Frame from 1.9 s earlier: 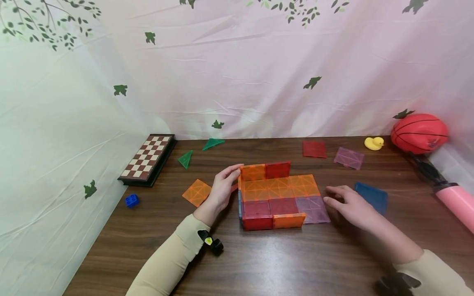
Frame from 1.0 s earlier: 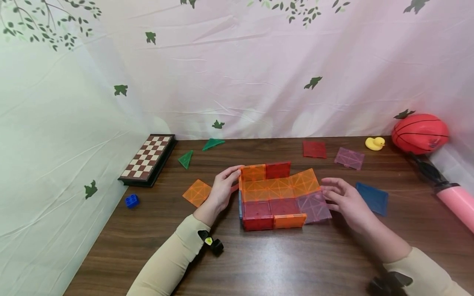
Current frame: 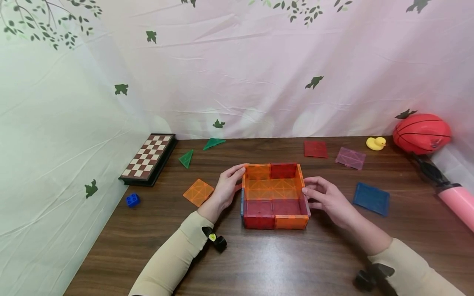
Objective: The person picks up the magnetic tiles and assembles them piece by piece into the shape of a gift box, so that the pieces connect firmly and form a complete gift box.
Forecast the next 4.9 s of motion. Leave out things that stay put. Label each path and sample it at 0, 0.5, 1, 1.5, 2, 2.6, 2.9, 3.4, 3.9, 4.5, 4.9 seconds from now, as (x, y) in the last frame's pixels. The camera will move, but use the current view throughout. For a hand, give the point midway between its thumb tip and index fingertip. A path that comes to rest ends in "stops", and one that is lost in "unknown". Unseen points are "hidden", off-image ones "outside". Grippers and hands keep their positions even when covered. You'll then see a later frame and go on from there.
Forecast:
blue square magnetic tile: (371, 198) (371, 198) (370, 196) (360, 190) (297, 163) (260, 172) stops
left hand: (250, 167) (248, 174) (249, 183) (249, 186) stops
right hand: (309, 185) (320, 183) (369, 199) (360, 190) (297, 167) (259, 175) (258, 179) (275, 152) (316, 149) (318, 150) (312, 148)

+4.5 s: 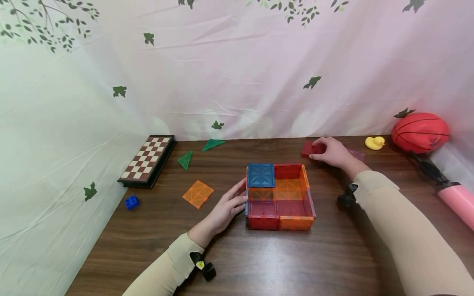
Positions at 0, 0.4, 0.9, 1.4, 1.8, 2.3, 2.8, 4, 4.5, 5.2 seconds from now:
red square magnetic tile: (312, 149) (308, 148) (294, 166) (289, 174) stops
purple square magnetic tile: (358, 155) (358, 155) (358, 155) (358, 155) (358, 155) (358, 155) hidden (326, 154) (269, 184) (253, 202)
right hand: (317, 150) (311, 148) (298, 169) (292, 178) (291, 179) (293, 174) (330, 151) (332, 156) (276, 188) (261, 208)

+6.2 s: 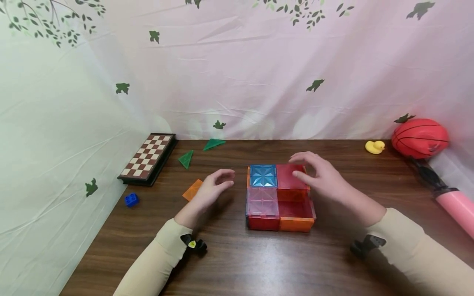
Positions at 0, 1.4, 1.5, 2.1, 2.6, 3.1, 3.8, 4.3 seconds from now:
orange square magnetic tile: (193, 191) (202, 188) (205, 186) (283, 194) (302, 203) (297, 204) stops
left hand: (237, 178) (203, 190) (206, 189) (288, 200) (310, 212) (298, 198) (250, 202) (252, 198)
right hand: (296, 170) (303, 170) (303, 170) (303, 169) (303, 170) (303, 170) (302, 169) (307, 170)

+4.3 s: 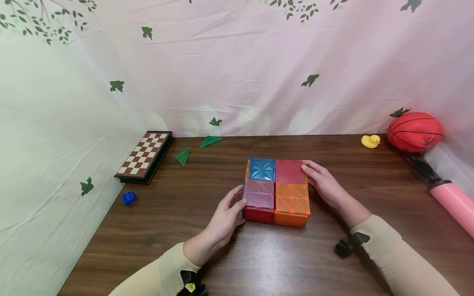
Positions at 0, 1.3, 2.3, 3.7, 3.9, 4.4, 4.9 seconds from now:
multicolored magnetic tile box: (276, 194) (275, 185) (279, 186) stops
blue square magnetic tile: (261, 169) (280, 162) (290, 164) stops
red square magnetic tile: (290, 172) (292, 184) (294, 188) stops
purple square magnetic tile: (259, 194) (254, 167) (264, 159) stops
orange square magnetic tile: (293, 199) (263, 192) stops
light green triangular magnetic tile: (183, 156) (183, 156) (183, 156) (186, 156) (190, 155) (240, 154) (269, 168)
left hand: (249, 194) (244, 180) (224, 161) (181, 156) (186, 156) (234, 155) (264, 167)
right hand: (303, 166) (308, 167) (313, 175) (303, 158) stops

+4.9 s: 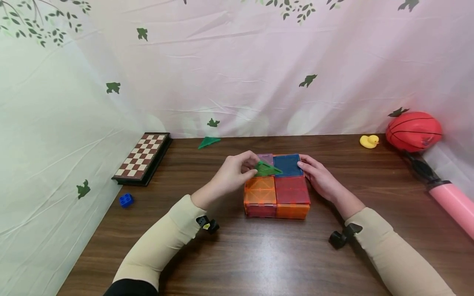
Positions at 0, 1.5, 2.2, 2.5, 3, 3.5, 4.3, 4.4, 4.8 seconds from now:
dark green triangular magnetic tile: (208, 141) (210, 139) (216, 148) (222, 157) (220, 156) (220, 158) (250, 146) (260, 148) (280, 160)
left hand: (261, 168) (222, 145) (218, 158) (222, 163) (219, 155) (219, 156) (247, 145) (257, 148) (277, 158)

